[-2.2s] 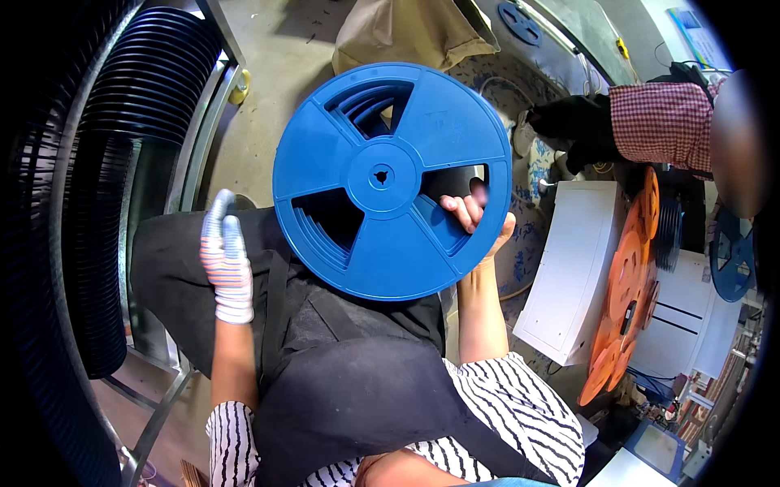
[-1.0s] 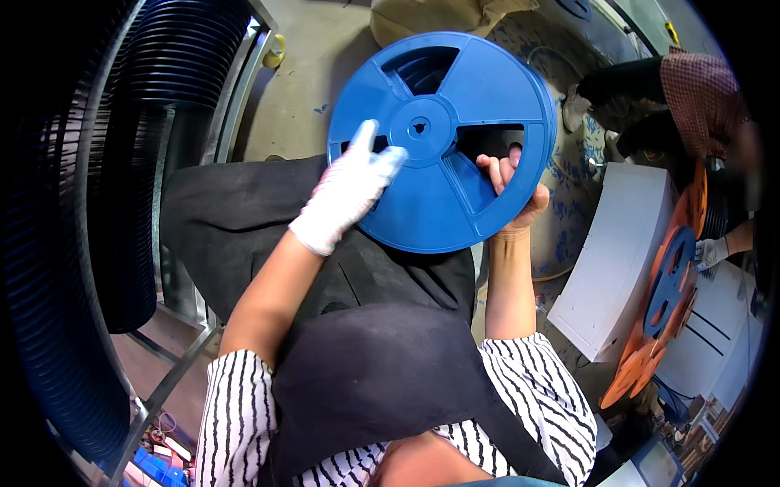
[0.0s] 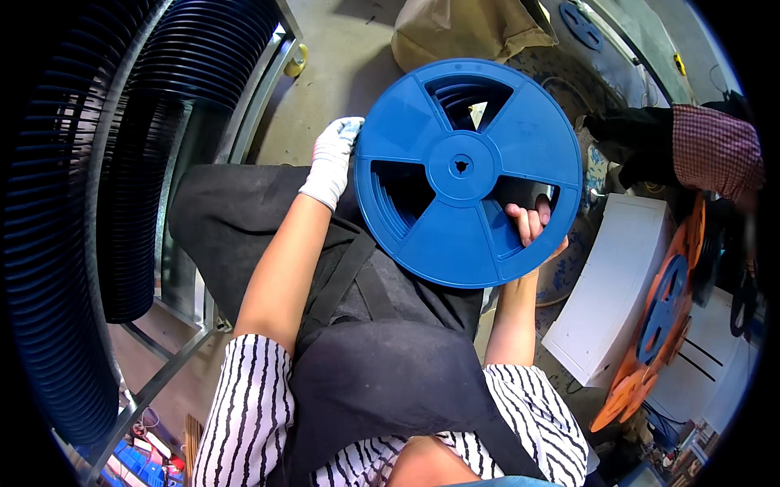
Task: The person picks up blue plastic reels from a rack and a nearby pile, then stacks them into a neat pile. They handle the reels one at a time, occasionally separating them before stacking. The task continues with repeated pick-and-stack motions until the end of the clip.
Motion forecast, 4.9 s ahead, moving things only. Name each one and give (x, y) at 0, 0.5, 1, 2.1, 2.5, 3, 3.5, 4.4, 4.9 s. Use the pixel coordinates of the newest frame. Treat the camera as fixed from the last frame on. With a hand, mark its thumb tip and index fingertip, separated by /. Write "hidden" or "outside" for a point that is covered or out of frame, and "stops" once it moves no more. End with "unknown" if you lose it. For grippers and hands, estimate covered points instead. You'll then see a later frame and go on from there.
stack of blue plastic reels: (467, 170) (466, 170) (464, 169) (450, 157) (459, 159) (471, 162) (465, 160) (476, 164) (470, 166)
blue plastic reels: hidden hidden hidden (271, 149) (267, 155) (251, 152) (430, 149) (415, 142) (304, 129)
left hand: (358, 121)/(362, 119) (348, 118)/(350, 126) (408, 173)/(388, 145) (245, 178)/(308, 162) (239, 176)/(301, 157) (233, 173)/(294, 158) (448, 185)/(404, 139) (406, 163)/(398, 142) (277, 168)/(342, 156)
right hand: (573, 239)/(545, 217) (572, 237)/(546, 217) (564, 233)/(537, 211) (548, 192)/(511, 189) (560, 198)/(528, 202) (569, 214)/(538, 215) (533, 186)/(491, 169) (492, 197)/(467, 169) (543, 202)/(523, 193)

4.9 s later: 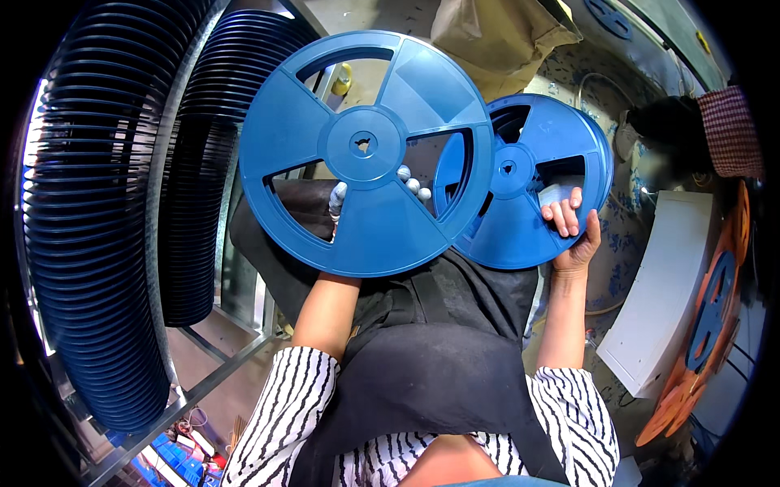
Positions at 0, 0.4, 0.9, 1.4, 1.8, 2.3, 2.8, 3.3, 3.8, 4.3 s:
stack of blue plastic reels: (526, 178) (524, 179) (520, 179) (532, 178) (535, 179) (543, 175) (514, 164) (521, 175) (533, 183) (523, 179)
blue plastic reels: (364, 150) (367, 150) (361, 151) (316, 165) (326, 159) (476, 159) (457, 163) (358, 157) (349, 160) (329, 177)
left hand: (341, 188)/(404, 175) (345, 176)/(404, 156) (341, 186)/(403, 157) (287, 195)/(353, 163) (319, 172)/(371, 160) (498, 186)/(451, 142) (479, 183)/(472, 200) (356, 180)/(398, 173) (318, 197)/(385, 178) (317, 198)/(368, 175)
right hand: (597, 211)/(578, 203) (591, 210)/(580, 205) (593, 215)/(584, 209) (604, 248)/(598, 241) (606, 246)/(597, 239) (529, 238)/(508, 216) (487, 243)/(475, 216) (572, 215)/(546, 201) (590, 219)/(567, 210) (582, 210)/(561, 203)

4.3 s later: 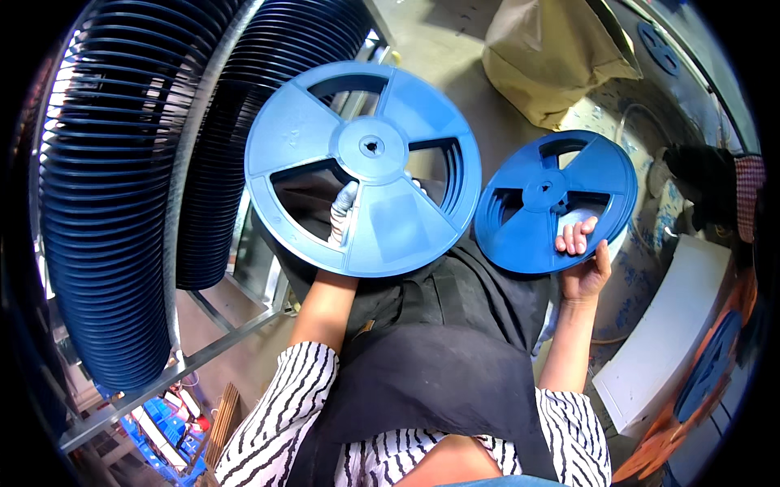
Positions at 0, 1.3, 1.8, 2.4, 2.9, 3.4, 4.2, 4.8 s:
stack of blue plastic reels: (555, 200) (551, 186) (547, 186) (537, 170) (551, 180) (537, 176) (552, 173) (567, 155)
blue plastic reels: (364, 164) (276, 112) (287, 114) hidden hidden hidden hidden hidden
blue plastic reel: hidden hidden hidden hidden hidden hidden (407, 143) (349, 148)
left hand: (350, 183)/(404, 169) (267, 98)/(284, 89) (263, 108)/(279, 95) (344, 145)/(360, 135) (405, 158)/(412, 137) (498, 191)/(472, 156) (375, 168)/(439, 161) (329, 173)/(379, 149)
right hand: (606, 241)/(588, 230) (599, 227)/(580, 222) (614, 211)/(583, 221) (638, 246)/(611, 252) (640, 253)/(613, 253) (550, 257)/(499, 218) (625, 221)/(596, 187) (643, 242)/(623, 205)

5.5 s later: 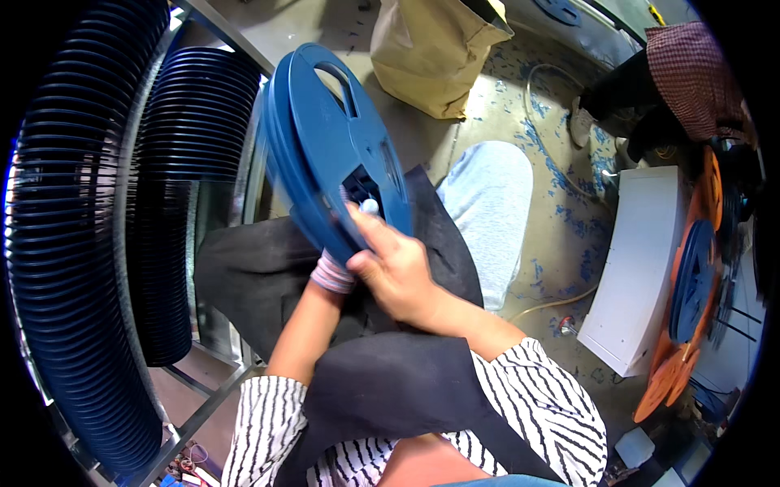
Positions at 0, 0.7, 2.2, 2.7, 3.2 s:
stack of blue plastic reels: (344, 152) (306, 186) (303, 214) (221, 241) (197, 205)
left hand: (338, 206)/(361, 185) (291, 223)/(344, 199) (283, 253)/(330, 233) (217, 239)/(237, 222) (189, 195)/(200, 187)
right hand: (350, 259)/(353, 198) (509, 156)/(504, 136) (407, 116)/(404, 141) (430, 113)/(424, 129) (416, 128)/(416, 143)

